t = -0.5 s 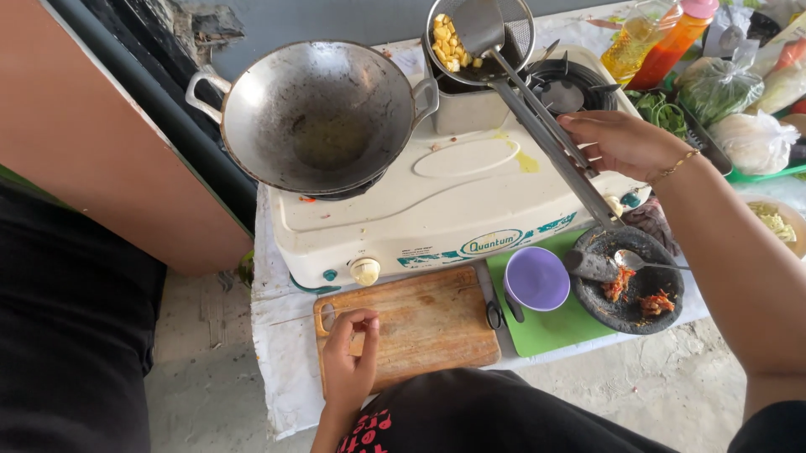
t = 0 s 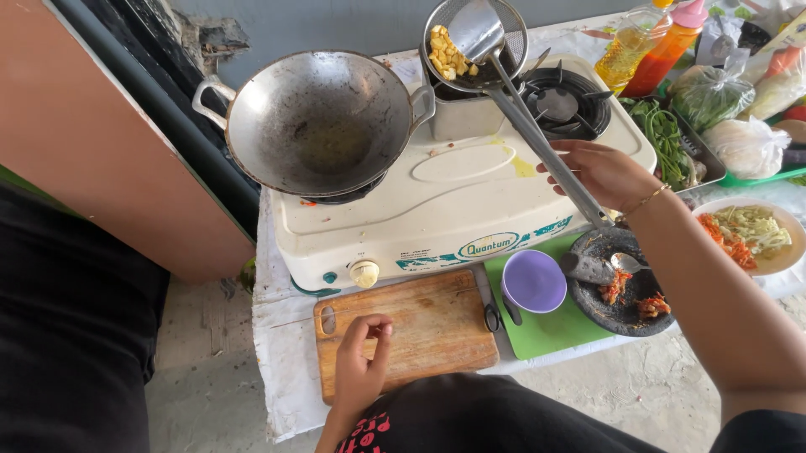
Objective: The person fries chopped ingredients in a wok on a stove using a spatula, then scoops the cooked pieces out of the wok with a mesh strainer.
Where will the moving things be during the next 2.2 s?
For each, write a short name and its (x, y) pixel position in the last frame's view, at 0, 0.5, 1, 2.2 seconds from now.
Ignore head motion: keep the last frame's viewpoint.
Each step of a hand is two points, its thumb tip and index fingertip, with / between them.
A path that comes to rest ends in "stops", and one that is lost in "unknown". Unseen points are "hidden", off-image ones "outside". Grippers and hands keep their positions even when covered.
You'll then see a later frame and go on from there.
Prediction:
left hand: (388, 328)/(388, 321) (405, 338)/(405, 331) (424, 351)/(424, 345) (442, 336)/(424, 301)
right hand: (565, 147)/(544, 145) (563, 141)/(542, 141) (604, 179)/(578, 176) (539, 345)/(538, 321)

